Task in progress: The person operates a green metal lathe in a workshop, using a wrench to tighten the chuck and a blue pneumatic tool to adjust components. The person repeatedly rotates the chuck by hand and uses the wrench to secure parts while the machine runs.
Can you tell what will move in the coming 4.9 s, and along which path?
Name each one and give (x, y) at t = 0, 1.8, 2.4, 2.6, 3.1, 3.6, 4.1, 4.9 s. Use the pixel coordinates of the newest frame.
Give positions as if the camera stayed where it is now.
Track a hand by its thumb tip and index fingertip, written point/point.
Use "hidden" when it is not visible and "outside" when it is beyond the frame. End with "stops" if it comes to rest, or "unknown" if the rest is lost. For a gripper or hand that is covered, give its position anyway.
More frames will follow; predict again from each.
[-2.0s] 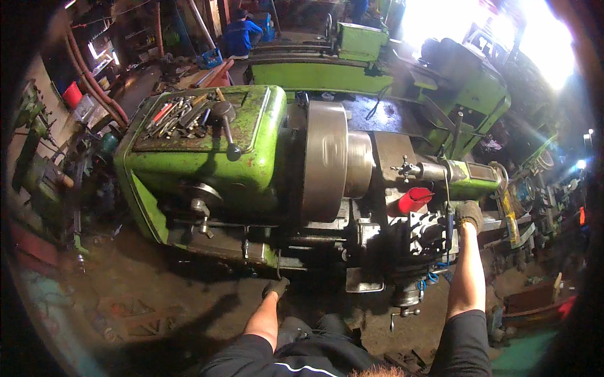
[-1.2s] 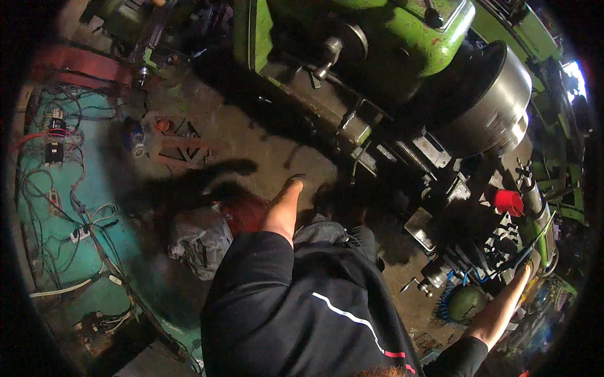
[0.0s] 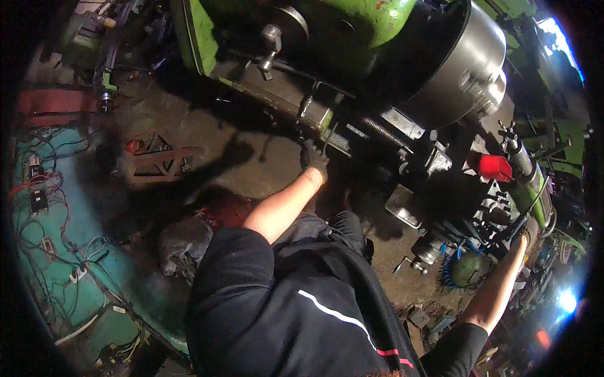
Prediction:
left hand: (308, 134)/(320, 140) (294, 122)/(304, 118) (286, 123)/(304, 123) (287, 126)/(304, 124) (302, 140)/(309, 146) (326, 145)/(326, 151) (304, 151)/(295, 152) (267, 218)/(259, 216)
right hand: (526, 213)/(527, 218) (525, 208)/(526, 215) (527, 211)/(529, 218) (524, 213)/(527, 218) (527, 208)/(525, 216) (523, 208)/(528, 214) (526, 201)/(523, 202) (523, 194)/(517, 191)

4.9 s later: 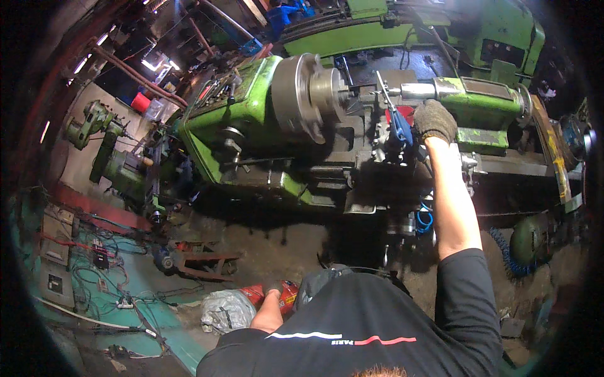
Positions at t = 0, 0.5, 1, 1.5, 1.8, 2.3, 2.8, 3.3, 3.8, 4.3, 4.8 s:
left hand: (282, 272)/(279, 276) (285, 270)/(282, 273) (287, 270)/(285, 271) (287, 273)/(284, 273) (297, 286)/(295, 286) (298, 286)/(295, 287) (301, 287)/(297, 292) (295, 287)/(291, 292) (291, 286)/(290, 287) (286, 265)/(284, 266) (276, 257)/(277, 257)
right hand: (423, 107)/(427, 113) (423, 107)/(429, 111) (425, 107)/(428, 110) (420, 104)/(429, 108) (421, 104)/(430, 105) (422, 103)/(432, 100) (425, 104)/(434, 102) (423, 105)/(433, 104) (427, 106)/(439, 105) (443, 106)/(454, 107) (460, 123)/(472, 127)

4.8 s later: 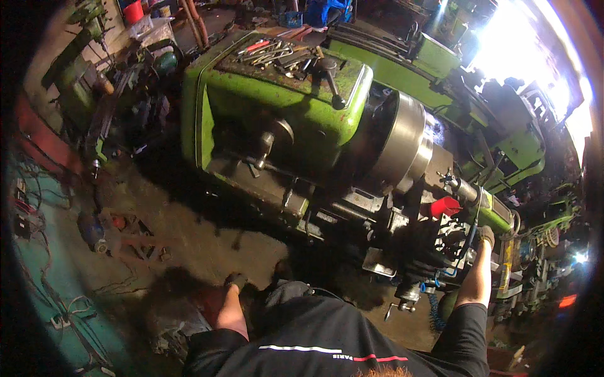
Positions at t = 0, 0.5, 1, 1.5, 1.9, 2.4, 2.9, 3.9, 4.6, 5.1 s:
left hand: (247, 277)/(244, 275) (246, 271)/(243, 273) (247, 279)/(243, 280) (240, 272)/(240, 276) (247, 276)/(243, 276) (238, 296)/(236, 294) (256, 300)/(250, 298) (300, 241)/(300, 241) (276, 262)/(267, 258) (259, 283)/(252, 280)
right hand: (477, 227)/(481, 232) (483, 230)/(483, 233) (482, 229)/(483, 233) (479, 228)/(479, 230) (481, 221)/(480, 223) (477, 218)/(474, 221) (475, 216)/(473, 219) (480, 224)/(482, 226) (479, 221)/(476, 224) (477, 220)/(475, 222)

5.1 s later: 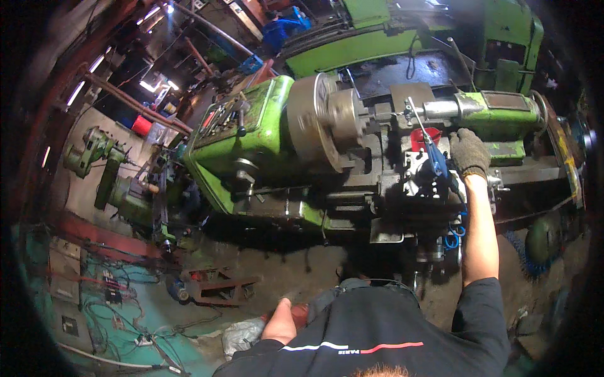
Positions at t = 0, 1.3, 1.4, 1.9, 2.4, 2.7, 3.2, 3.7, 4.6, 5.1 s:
left hand: (304, 286)/(301, 286) (265, 211)/(259, 210) (263, 201)/(259, 203) (264, 204)/(262, 202) (257, 205)/(257, 206) (257, 205)/(255, 207) (260, 232)/(250, 231) (269, 274)/(270, 271) (260, 206)/(255, 204) (266, 201)/(267, 203)
right hand: (455, 134)/(461, 137) (501, 140)/(508, 140) (509, 138)/(518, 140) (510, 152)/(520, 156) (509, 154)/(519, 158) (504, 142)/(515, 144) (485, 143)/(494, 145) (479, 137)/(487, 138) (319, 207)/(331, 199) (306, 204)/(314, 206)

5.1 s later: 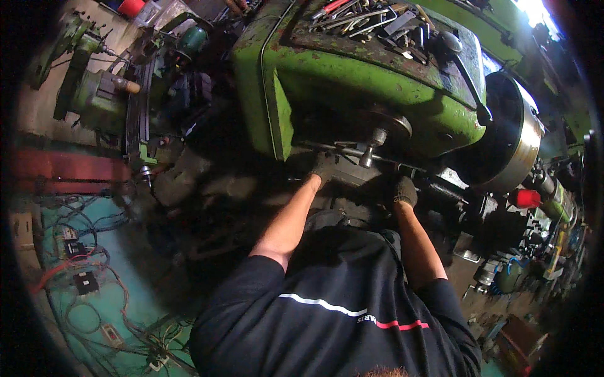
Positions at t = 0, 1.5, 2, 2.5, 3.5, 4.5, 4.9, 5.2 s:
T-handle chuck wrench: (349, 153) (411, 199) (542, 215) (559, 103) (545, 86) (543, 76) (542, 76) (549, 91)
left hand: (335, 153)/(328, 152) (376, 212)/(379, 193) (502, 192)/(507, 168) (552, 92)/(547, 78) (532, 79)/(521, 65) (528, 62)/(516, 49) (533, 68)/(522, 54) (537, 82)/(532, 73)
right hand: (394, 178)/(396, 181) (405, 217)/(408, 205) (528, 227)/(530, 221) (557, 106)/(557, 107) (545, 90)/(550, 93) (548, 82)/(548, 85) (548, 84)/(549, 76) (554, 92)/(555, 97)

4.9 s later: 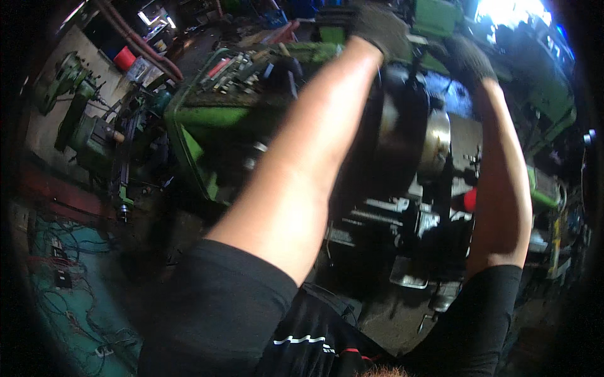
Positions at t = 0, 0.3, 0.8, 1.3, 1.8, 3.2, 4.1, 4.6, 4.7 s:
T-handle chuck wrench: (419, 43) (435, 55) (420, 29) (208, 132) (179, 217) (226, 216) (237, 220) (249, 218) (247, 217)
left hand: (401, 42)/(390, 36) (411, 53)/(408, 50) (404, 32)/(393, 28) (208, 143)/(212, 133) (179, 230)/(177, 216) (226, 225)/(229, 216) (231, 231)/(234, 219) (245, 226)/(249, 216) (245, 225)/(249, 219)
right hand: (430, 48)/(438, 42) (440, 51)/(454, 59) (476, 52)/(484, 38) (386, 261)/(387, 254) (301, 199)/(316, 198) (310, 224)/(313, 212) (295, 204)/(306, 202) (310, 216)/(323, 211) (310, 217)/(325, 213)

